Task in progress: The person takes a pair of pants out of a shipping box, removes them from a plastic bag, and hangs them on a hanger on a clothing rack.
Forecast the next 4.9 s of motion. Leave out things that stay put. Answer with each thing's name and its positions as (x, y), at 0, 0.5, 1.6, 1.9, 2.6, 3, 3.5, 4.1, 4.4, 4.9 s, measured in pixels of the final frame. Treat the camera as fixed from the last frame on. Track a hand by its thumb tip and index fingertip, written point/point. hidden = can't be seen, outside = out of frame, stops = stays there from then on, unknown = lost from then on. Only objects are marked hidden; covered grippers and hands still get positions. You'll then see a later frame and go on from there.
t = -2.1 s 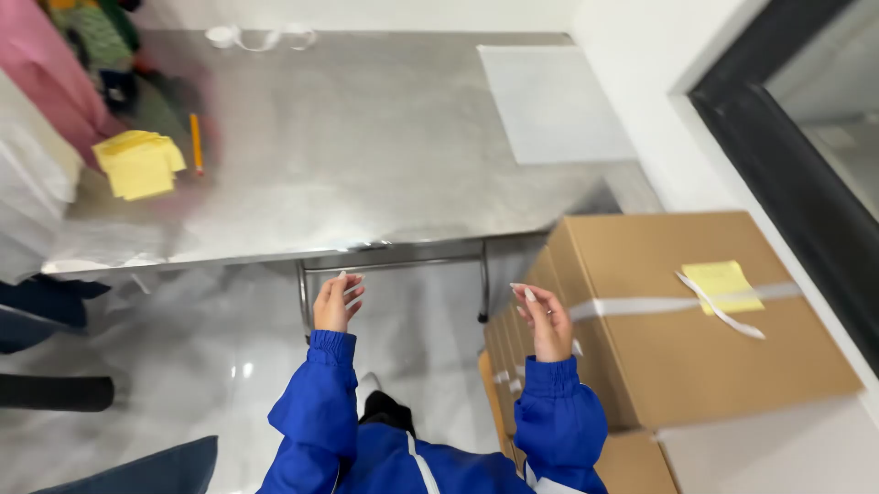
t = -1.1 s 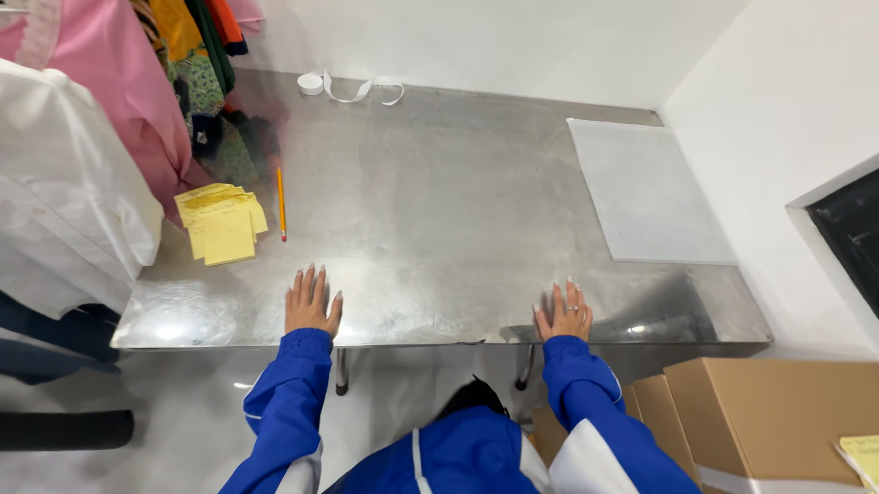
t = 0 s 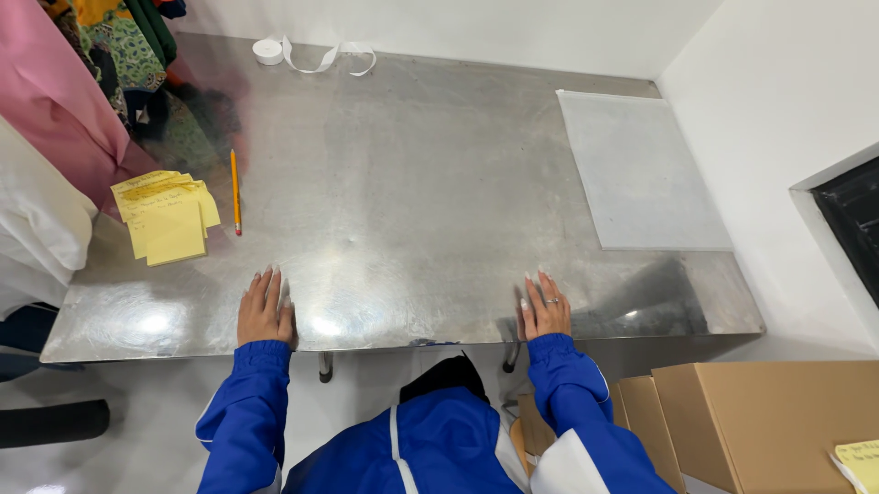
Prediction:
left hand: (288, 301)/(279, 271) (295, 297)/(286, 274) (320, 276)/(350, 273) (337, 293)/(351, 273) (343, 286)/(348, 261) (364, 318)/(369, 325) (378, 317)/(384, 324) (377, 317)/(372, 331) (375, 321)/(386, 330) (376, 277)/(379, 271)
right hand: (523, 302)/(525, 279) (516, 307)/(527, 279) (500, 298)/(517, 269) (489, 310)/(487, 309) (428, 313)/(426, 315) (425, 312)/(422, 294) (433, 304)/(442, 321) (454, 301)/(456, 309) (460, 309)/(446, 306) (461, 299)/(446, 294)

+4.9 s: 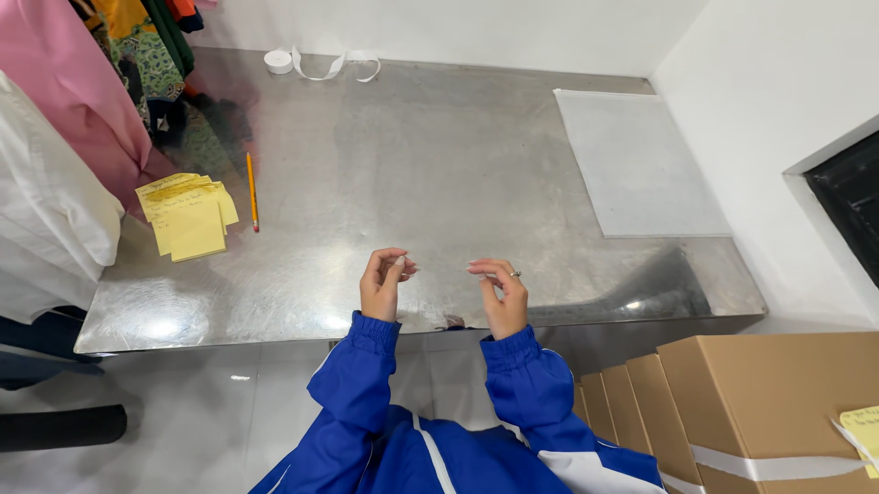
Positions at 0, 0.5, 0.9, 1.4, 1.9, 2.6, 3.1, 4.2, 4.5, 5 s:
brown cardboard shipping box: (786, 423) (786, 423) (786, 423) (786, 423) (786, 423) (786, 423) (786, 423) outside outside (559, 334)
left hand: (402, 259)/(405, 254) (444, 286)/(446, 281) (443, 282)/(445, 277) (440, 283)/(441, 276) (451, 288)/(453, 283) (569, 390)/(573, 386) (647, 489)/(650, 482) outside outside (428, 478)/(420, 427)
right hand: (483, 277)/(469, 272) (535, 293)/(525, 285) (558, 289)/(554, 273) (558, 276)/(557, 266) (619, 345)/(620, 337) outside outside outside outside (754, 441)/(721, 422)

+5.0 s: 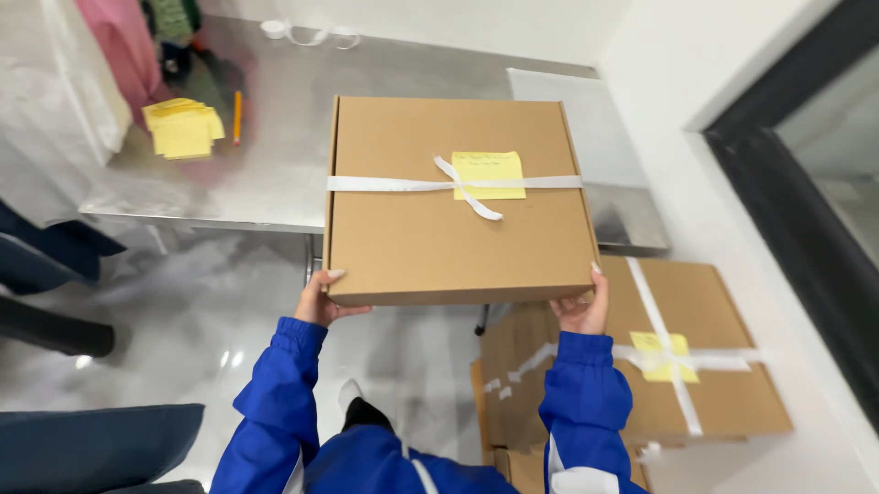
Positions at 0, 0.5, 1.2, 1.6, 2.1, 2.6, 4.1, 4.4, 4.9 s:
brown cardboard shipping box: (457, 195) (392, 173) (400, 115) stops
white ribbon strip: (459, 184) (459, 184) (459, 184) (459, 184) (396, 72) stops
left hand: (339, 269)/(346, 260) (288, 200)/(298, 219) (314, 112)/(315, 141) (316, 125)/(308, 132) (395, 114)/(394, 108) (398, 124)/(397, 119) (396, 110)/(396, 105) stops
right hand: (591, 267)/(585, 277) (488, 200)/(499, 224) (480, 133)/(488, 157) (471, 124)/(481, 126) (429, 121)/(429, 114) (406, 101)/(401, 94) (411, 97)/(402, 94) (406, 101)/(402, 96) (404, 102)/(405, 101)

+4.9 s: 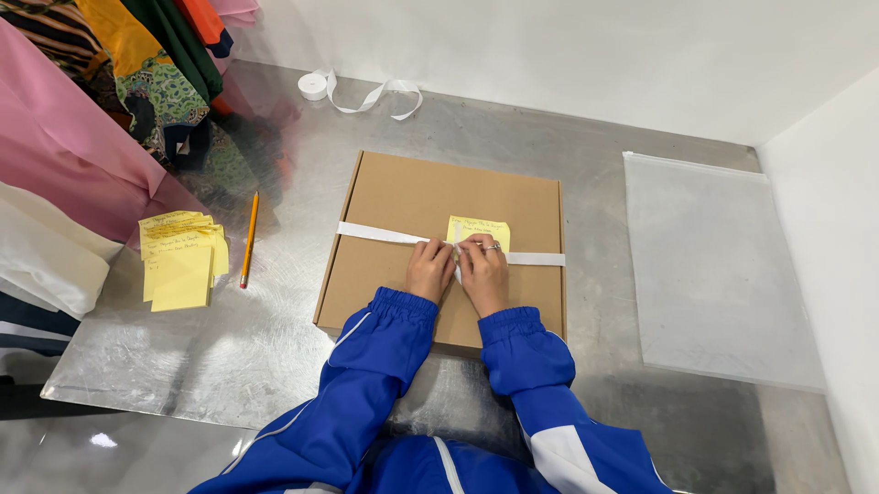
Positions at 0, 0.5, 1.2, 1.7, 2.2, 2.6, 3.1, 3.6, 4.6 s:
left hand: (450, 255)/(453, 249) (446, 254)/(446, 249) (446, 252)/(445, 251) (446, 256)/(445, 250) (451, 254)/(448, 247) (447, 250)/(447, 248) (456, 252)/(448, 246) (437, 246)/(435, 246) (426, 246)/(434, 228)

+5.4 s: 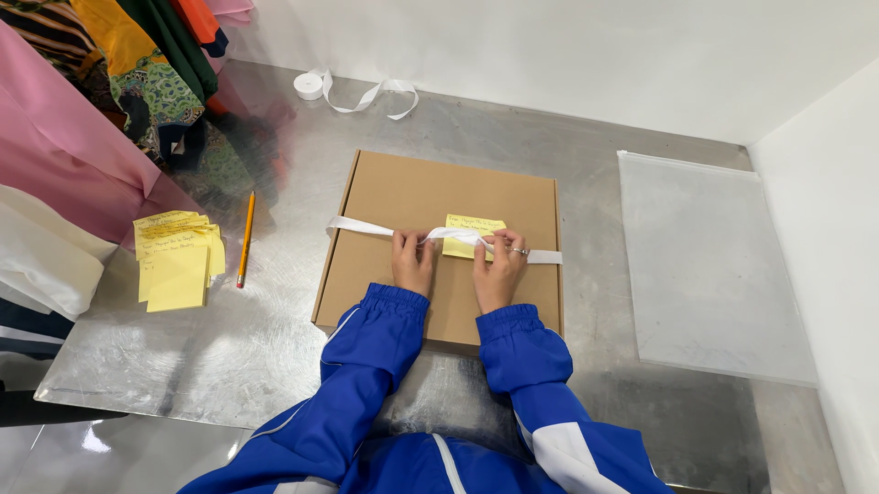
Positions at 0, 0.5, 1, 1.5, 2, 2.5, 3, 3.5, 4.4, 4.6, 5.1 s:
white ribbon strip: (453, 235) (490, 226) (498, 241) (291, 263) stops
handwritten yellow sticky note: (474, 235) (474, 235) (474, 235) (474, 235) (474, 235) (481, 245) (499, 237) (400, 268) (229, 318) (247, 302) (238, 305)
blank yellow sticky note pad: (177, 279) (177, 279) (177, 279) (177, 279) (177, 279) (177, 279) (177, 279) (177, 279) (191, 286) (215, 283) (201, 317)
left hand: (430, 237)/(427, 237) (420, 233)/(420, 241) (402, 237)/(394, 225) (323, 238)/(307, 223) (378, 247)/(364, 228) (456, 271)/(453, 251) (449, 263)/(445, 250) (369, 255)/(362, 247) (178, 318)/(151, 311) (239, 307)/(175, 286) (210, 345)/(164, 329)
right hand: (480, 242)/(484, 243) (494, 239)/(495, 247) (523, 255)/(525, 250) (594, 283)/(613, 260) (535, 285)/(554, 258) (484, 290)/(483, 283) (491, 276)/(507, 261) (436, 282)/(446, 249) (259, 297)/(256, 287) (279, 292)/(275, 278) (264, 286)/(260, 277)

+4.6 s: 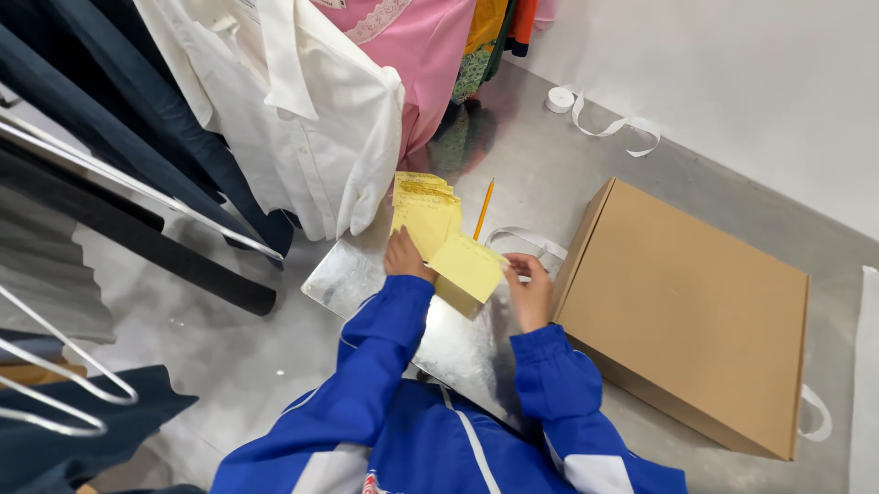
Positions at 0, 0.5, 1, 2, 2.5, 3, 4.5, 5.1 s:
brown cardboard shipping box: (684, 307) (684, 307) (684, 307) (684, 307) (684, 307) (684, 307) (659, 310) (644, 293)
white ribbon strip: (522, 242) (522, 242) (522, 242) (522, 242) (522, 242) (522, 242) (468, 244) (832, 363)
handwritten yellow sticky note: (468, 265) (447, 263) (409, 242) stops
blank yellow sticky note pad: (420, 235) (400, 259) (364, 279) (360, 275) (359, 274) (363, 275) (377, 286) (377, 286)
orange pencil: (483, 210) (483, 210) (483, 210) (462, 200) (379, 257) (385, 267) stops
left hand: (437, 263)/(402, 227) (410, 287)/(382, 258) (353, 295)/(357, 278) (382, 303)/(352, 265) (381, 294)/(348, 260) (385, 282)/(358, 255) (578, 282)/(529, 286) (553, 259)/(544, 265)
right hand: (505, 268)/(507, 255) (483, 256)/(485, 248) (441, 234)/(440, 230) (469, 238)/(478, 237) (415, 272)/(420, 270) (439, 268)/(446, 271) (720, 378)/(731, 364) outside

